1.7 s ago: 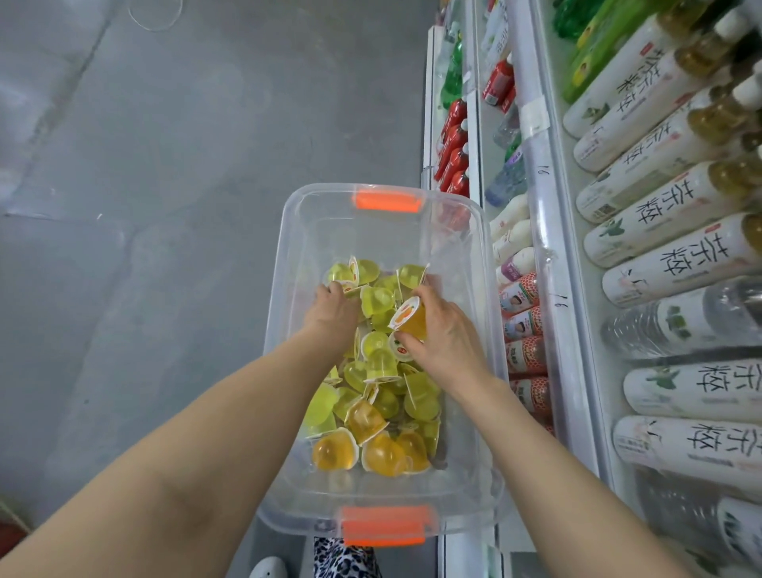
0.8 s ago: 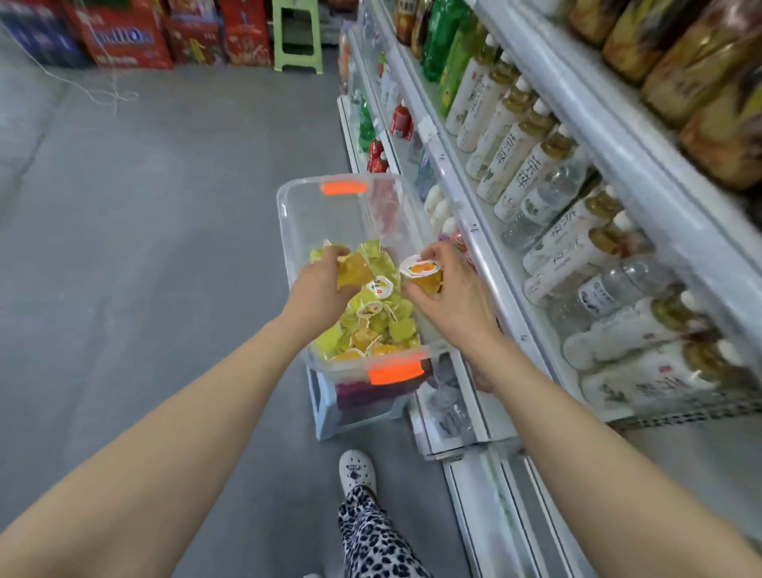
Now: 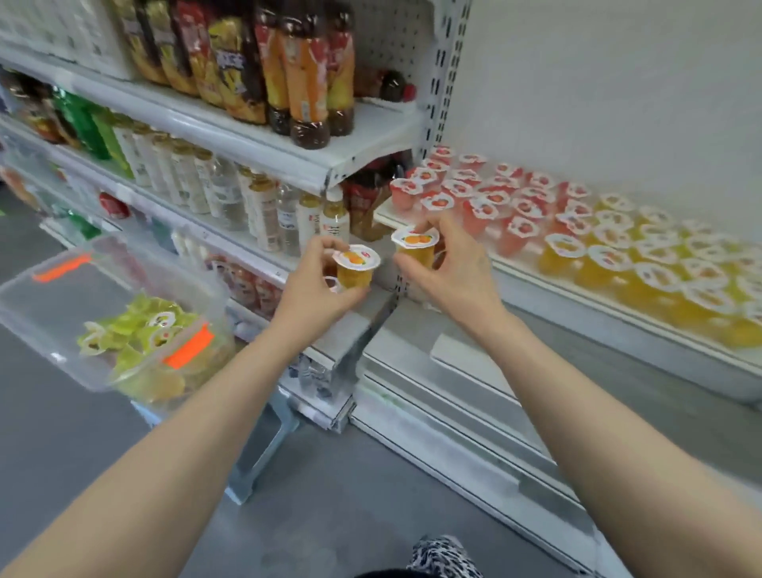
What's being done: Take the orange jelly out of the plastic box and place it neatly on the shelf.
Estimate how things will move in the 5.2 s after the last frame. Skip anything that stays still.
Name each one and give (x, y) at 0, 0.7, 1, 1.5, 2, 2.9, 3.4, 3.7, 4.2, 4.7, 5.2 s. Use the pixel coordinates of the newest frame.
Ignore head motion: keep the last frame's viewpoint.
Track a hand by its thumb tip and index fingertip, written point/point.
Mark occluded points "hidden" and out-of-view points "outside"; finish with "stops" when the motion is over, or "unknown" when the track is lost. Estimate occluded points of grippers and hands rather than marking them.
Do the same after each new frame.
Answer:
orange jelly cup: (417, 245) outside outside outside outside stops
orange jelly cup: (355, 266) outside outside outside outside outside stops
orange jelly cup: (176, 347) (176, 347) (176, 347) (176, 347) (176, 347) (176, 347) (176, 347) (176, 347) (176, 347) (176, 347) (165, 309)
left hand: (374, 287)/(350, 252) outside outside outside outside outside (548, 234)/(527, 207) (329, 273)/(314, 251) (138, 344)/(130, 329) (125, 331)/(123, 326) (134, 351)/(127, 336)
right hand: (399, 257)/(417, 235) outside outside outside outside outside (619, 232)/(607, 207) (407, 267)/(398, 243) (226, 293)/(219, 283) (178, 338)/(167, 336) (169, 317)/(154, 303)

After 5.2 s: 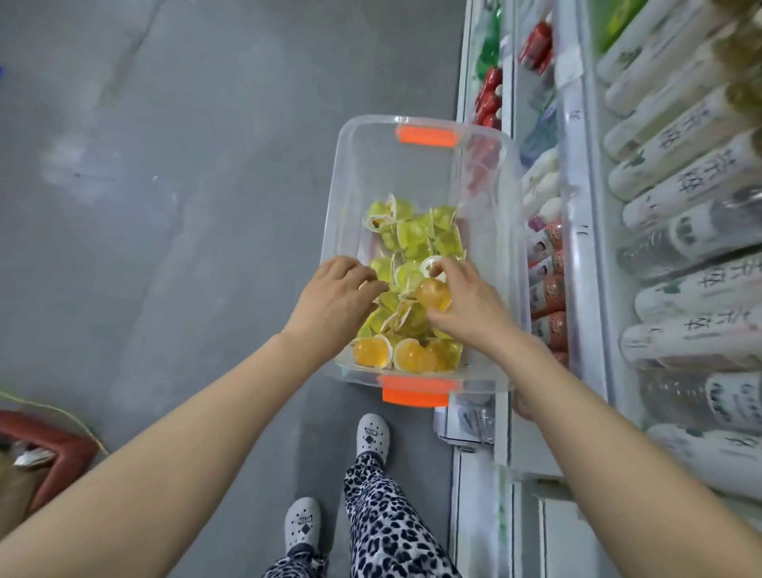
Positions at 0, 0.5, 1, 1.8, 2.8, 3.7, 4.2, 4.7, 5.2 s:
orange jelly cup: (433, 294) (469, 282) (505, 317) hidden hidden hidden hidden hidden hidden
orange jelly cup: (411, 355) (424, 356) (412, 322) hidden hidden hidden hidden hidden hidden
left hand: (367, 311)/(377, 290) (404, 362)/(433, 344) (411, 334)/(418, 298) outside unknown
right hand: (426, 312)/(432, 277) (455, 294)/(471, 262) (480, 322)/(515, 291) unknown

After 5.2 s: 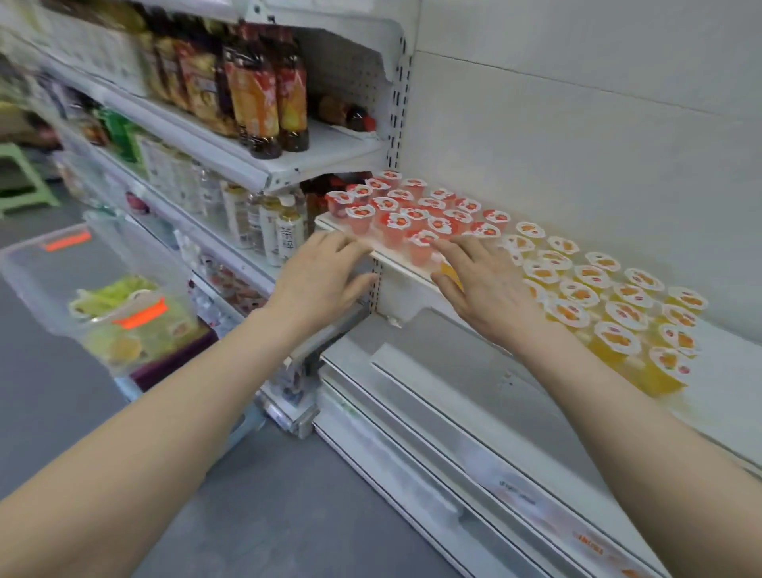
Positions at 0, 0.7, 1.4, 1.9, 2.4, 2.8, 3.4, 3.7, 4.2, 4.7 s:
orange jelly cup: hidden hidden (146, 314) (112, 291) (110, 263) (114, 259) (129, 243) (176, 244) (396, 265) (709, 315)
orange jelly cup: hidden hidden (91, 327) (91, 327) (121, 347) (113, 317) (79, 271) (117, 270) (313, 270) (598, 287)
left hand: (372, 274)/(364, 249) (61, 305)/(64, 295) (59, 305)/(65, 297) (68, 313)/(68, 304) (110, 355)/(123, 344) (112, 326)/(107, 314) (102, 288)/(79, 261) (151, 286)/(131, 254) (332, 296)/(328, 253) (610, 313)/(589, 272)
right hand: (438, 273)/(441, 248) (149, 291)/(153, 277) (159, 309)/(140, 325) (121, 302)/(113, 288) (112, 277)/(106, 260) (115, 274)/(123, 258) (128, 257)/(144, 241) (176, 258)/(199, 242) (389, 278)/(418, 264) (668, 319)/(715, 313)

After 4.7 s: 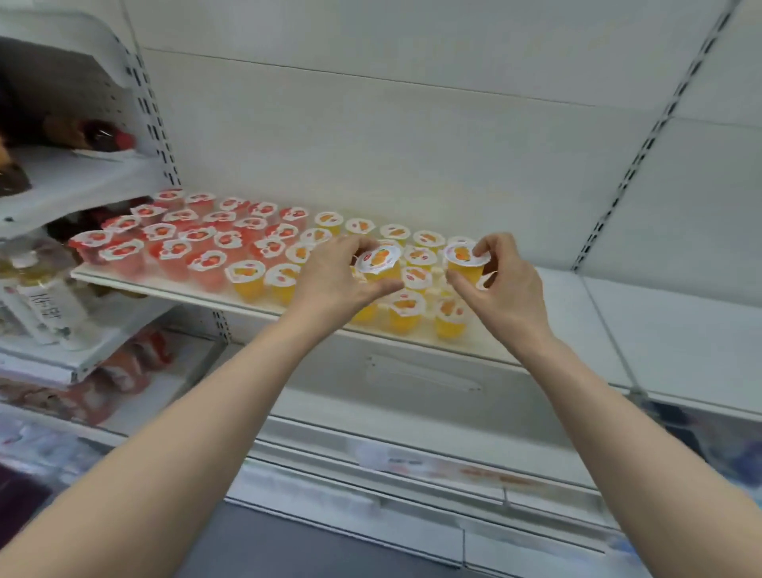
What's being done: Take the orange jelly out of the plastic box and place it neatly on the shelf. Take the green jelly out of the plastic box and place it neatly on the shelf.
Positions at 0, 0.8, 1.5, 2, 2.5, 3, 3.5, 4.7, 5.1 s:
orange jelly cup: (466, 262) (502, 256) stops
orange jelly cup: (380, 263) (472, 229) (514, 263) (516, 274) (509, 273) stops
left hand: (401, 283)/(378, 248) (480, 245)/(456, 218) (517, 283)/(502, 253) (520, 293)/(503, 252) (426, 242)/(413, 220) (74, 311)/(65, 283) outside outside outside
right hand: (448, 272)/(477, 256) (497, 265)/(506, 251) (513, 255)/(509, 245) (529, 238)/(522, 227) (462, 226)/(457, 206) (153, 284)/(160, 257) outside outside outside

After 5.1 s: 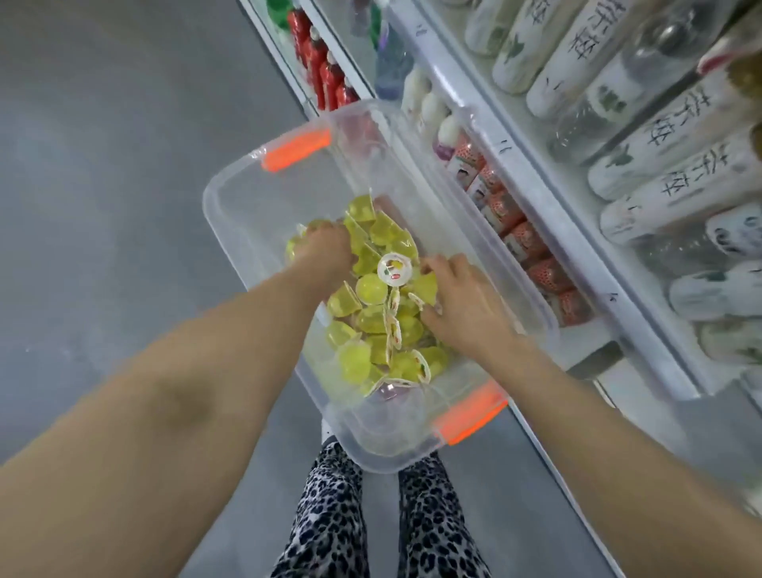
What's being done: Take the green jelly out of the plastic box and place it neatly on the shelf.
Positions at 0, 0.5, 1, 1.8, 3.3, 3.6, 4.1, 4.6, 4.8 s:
green jelly cup: (423, 290) (461, 299) (713, 487) hidden hidden hidden hidden hidden hidden
green jelly cup: hidden (389, 247) (546, 325) hidden hidden hidden hidden hidden hidden
left hand: (351, 259)/(335, 236) (387, 266)/(381, 230) (543, 363)/(572, 291) unknown
right hand: (430, 307)/(428, 272) (440, 309)/(459, 269) (644, 454)/(698, 422) unknown

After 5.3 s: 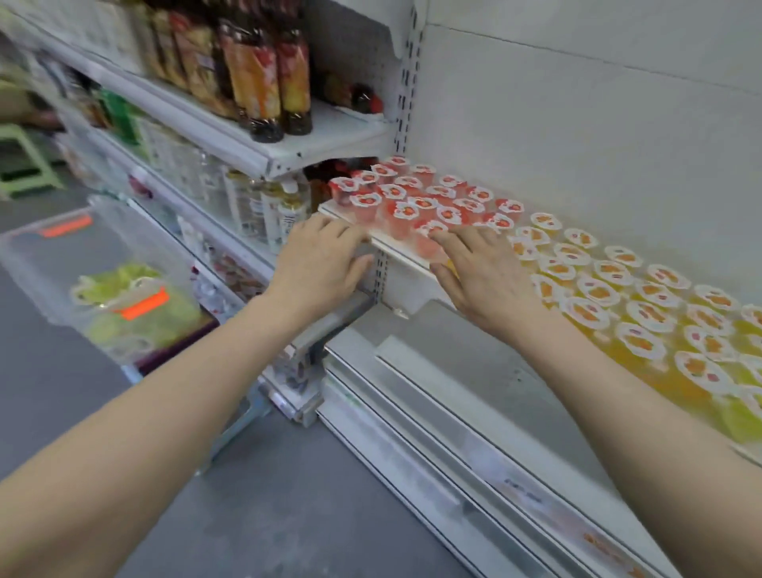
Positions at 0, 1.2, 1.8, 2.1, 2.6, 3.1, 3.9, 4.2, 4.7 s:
green jelly cup: hidden hidden (99, 240) (105, 228) (110, 224) (122, 215) (377, 223) (565, 253) outside
green jelly cup: hidden (112, 271) (112, 271) (125, 279) (105, 270) (75, 247) (290, 231) (458, 238) (722, 279)
left hand: (370, 256)/(358, 243) (66, 289)/(64, 281) (88, 282)/(82, 275) (132, 283)/(121, 274) (111, 277)/(103, 267) (83, 246)/(78, 241) (300, 239)/(306, 213) (471, 251)/(472, 222) (749, 295)/(734, 258)
right hand: (436, 263)/(440, 240) (141, 274)/(120, 274) (99, 248)/(92, 232) (103, 236)/(105, 222) (106, 233)/(108, 221) (116, 228)/(120, 209) (357, 228)/(378, 210) (540, 258)/(570, 241) outside

